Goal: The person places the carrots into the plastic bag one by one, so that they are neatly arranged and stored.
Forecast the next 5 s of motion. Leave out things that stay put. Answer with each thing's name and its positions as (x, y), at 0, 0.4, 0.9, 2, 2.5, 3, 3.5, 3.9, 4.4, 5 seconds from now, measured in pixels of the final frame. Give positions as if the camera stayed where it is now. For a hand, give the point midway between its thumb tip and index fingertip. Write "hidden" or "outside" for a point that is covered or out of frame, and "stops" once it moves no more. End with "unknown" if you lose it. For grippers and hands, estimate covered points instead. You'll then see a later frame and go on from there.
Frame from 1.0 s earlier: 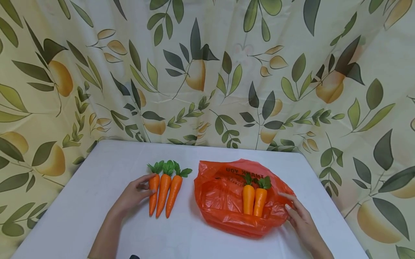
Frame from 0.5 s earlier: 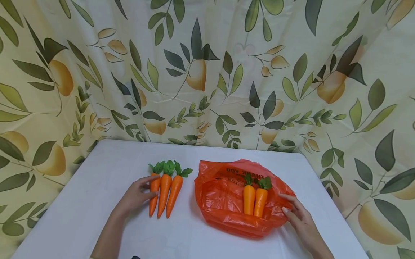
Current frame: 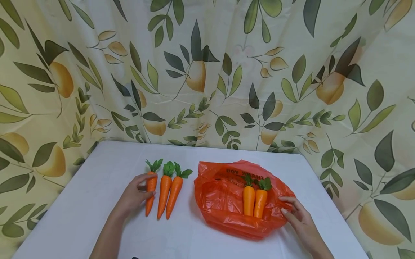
orange carrot with green leaves: (151, 190) (151, 187) (155, 182) (173, 171) (185, 168) (196, 165) (208, 164) (220, 168) (230, 174) (238, 181)
left hand: (163, 184) (163, 181) (168, 175) (186, 166) (198, 163) (210, 160) (222, 161) (234, 164) (245, 171) (250, 178)

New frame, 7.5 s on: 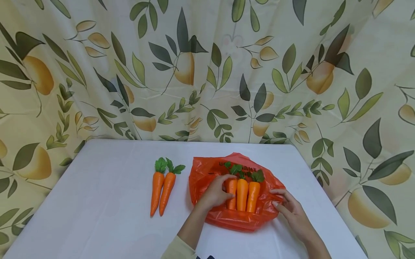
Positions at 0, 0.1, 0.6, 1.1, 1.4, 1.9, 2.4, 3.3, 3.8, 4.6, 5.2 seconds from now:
left hand: (242, 186) (243, 186) (243, 186) (241, 183) (241, 181) (241, 175) (237, 172) (197, 168) (171, 172) (163, 176) (168, 179)

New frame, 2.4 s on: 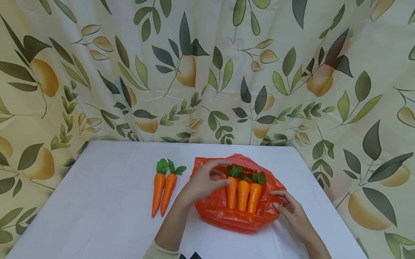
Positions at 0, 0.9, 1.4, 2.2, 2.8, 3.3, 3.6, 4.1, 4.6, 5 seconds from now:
orange carrot with green leaves: (158, 191) (158, 191) (158, 191) (158, 191) (153, 189) (154, 189) (154, 189) (152, 187) (152, 186) (152, 181)
left hand: (238, 173) (198, 169) (173, 172) (165, 176) (169, 180) (169, 180) (169, 180) (168, 178) (169, 177) (169, 172)

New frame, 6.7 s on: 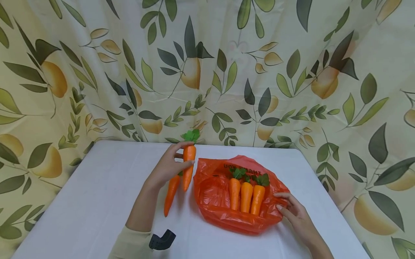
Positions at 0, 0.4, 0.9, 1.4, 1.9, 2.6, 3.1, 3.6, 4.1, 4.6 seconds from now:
orange carrot with green leaves: (189, 163) (205, 166) (221, 167) (236, 174) (241, 181) (234, 188) (231, 189) (225, 192) stops
left hand: (201, 153) (218, 155) (234, 157) (248, 164) (254, 171) (246, 180) (243, 179) (237, 187) stops

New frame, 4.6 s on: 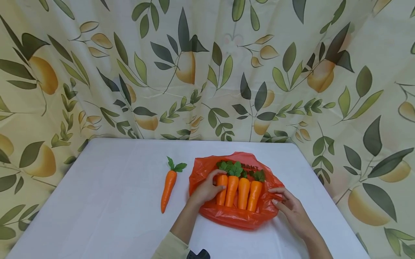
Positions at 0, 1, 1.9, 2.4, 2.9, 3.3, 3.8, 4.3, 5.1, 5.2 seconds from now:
left hand: (232, 180) (236, 175) (225, 169) (202, 163) (183, 163) (178, 168) (177, 172) (182, 177) stops

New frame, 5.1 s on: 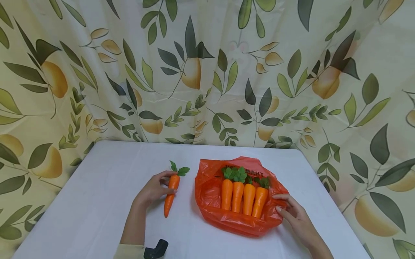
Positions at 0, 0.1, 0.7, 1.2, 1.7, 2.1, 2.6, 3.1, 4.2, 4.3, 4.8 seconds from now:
orange carrot with green leaves: (172, 191) (171, 191) (172, 187) (173, 183) (177, 180) (184, 177) (195, 175) (208, 174) (229, 178) (231, 179) (242, 184)
left hand: (185, 183) (184, 183) (181, 174) (181, 168) (184, 164) (188, 161) (197, 156) (208, 156) (235, 165) (237, 166) (249, 172)

